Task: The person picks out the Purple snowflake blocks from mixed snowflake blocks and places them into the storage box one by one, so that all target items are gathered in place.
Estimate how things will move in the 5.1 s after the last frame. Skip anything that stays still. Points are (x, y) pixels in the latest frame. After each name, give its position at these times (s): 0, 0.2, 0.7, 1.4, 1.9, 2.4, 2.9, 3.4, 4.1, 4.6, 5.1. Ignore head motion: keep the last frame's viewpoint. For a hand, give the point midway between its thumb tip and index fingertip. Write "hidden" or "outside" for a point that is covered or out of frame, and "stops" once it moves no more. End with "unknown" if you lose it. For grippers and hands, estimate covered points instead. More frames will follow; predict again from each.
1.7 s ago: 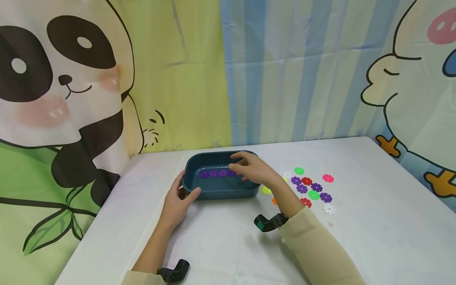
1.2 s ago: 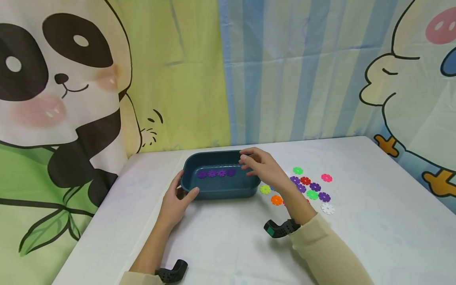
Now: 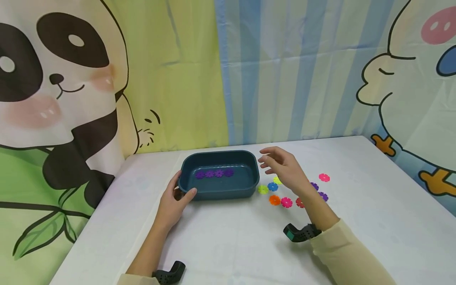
purple snowflake block: (292, 180) (292, 180) (292, 180) (292, 180) (292, 180) (292, 179) (292, 179) (291, 175) (287, 168) (285, 162) (279, 160)
right hand: (260, 155) (264, 156) (276, 159) (290, 169) (291, 178) (290, 181) (289, 181) (288, 177) (287, 168) (286, 161) (280, 158)

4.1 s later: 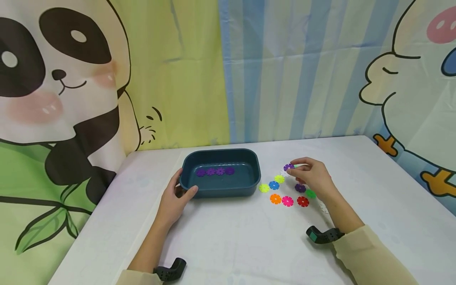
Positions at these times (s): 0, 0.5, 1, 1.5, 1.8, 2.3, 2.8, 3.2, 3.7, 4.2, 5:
purple snowflake block: (289, 167) (287, 161) (281, 158) (272, 157) (267, 156) (258, 154) (250, 154) (242, 154) (232, 156) (221, 159) (207, 166)
right hand: (288, 167) (287, 160) (282, 157) (273, 155) (268, 154) (258, 153) (249, 153) (241, 154) (231, 155) (220, 158) (206, 165)

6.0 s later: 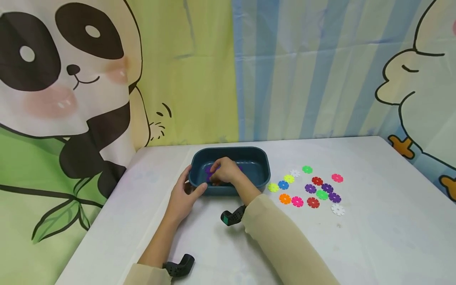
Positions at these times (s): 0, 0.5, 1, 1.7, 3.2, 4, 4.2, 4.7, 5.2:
right hand: (208, 178) (206, 175) (210, 180) (215, 174) (246, 165) (260, 168) (264, 167) (272, 169) (284, 171)

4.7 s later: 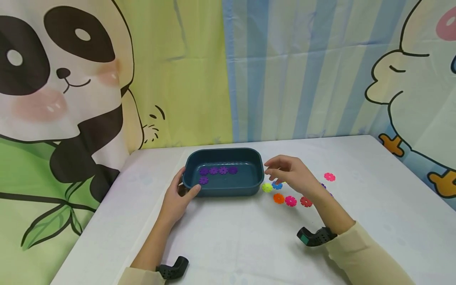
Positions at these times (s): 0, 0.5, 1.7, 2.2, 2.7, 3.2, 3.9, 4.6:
purple snowflake block: (303, 188) (303, 188) (303, 188) (303, 187) (304, 187) (303, 187) (299, 186) (294, 178)
right hand: (265, 169) (277, 171) (299, 185) (302, 190) (302, 190) (303, 190) (297, 189) (294, 178)

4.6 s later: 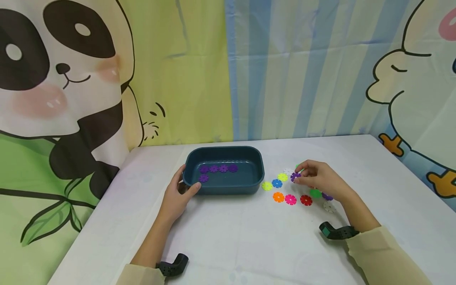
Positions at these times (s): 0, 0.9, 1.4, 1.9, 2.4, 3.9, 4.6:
purple snowflake block: (295, 177) (295, 164) (290, 159) (286, 155) (283, 153) (257, 148) (245, 149)
right hand: (294, 177) (294, 164) (290, 158) (286, 153) (283, 152) (256, 146) (243, 148)

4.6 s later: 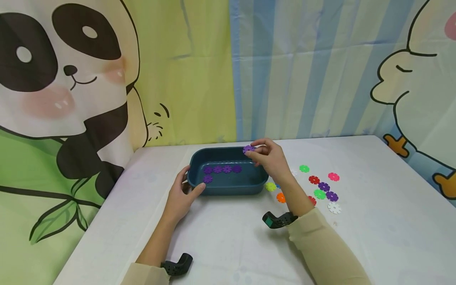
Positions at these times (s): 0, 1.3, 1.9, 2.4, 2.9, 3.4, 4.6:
purple snowflake block: (249, 150) (225, 159) (219, 168) (217, 174) (218, 176) stops
right hand: (247, 149) (222, 160) (215, 169) (215, 176) (217, 176) (216, 174) (224, 166)

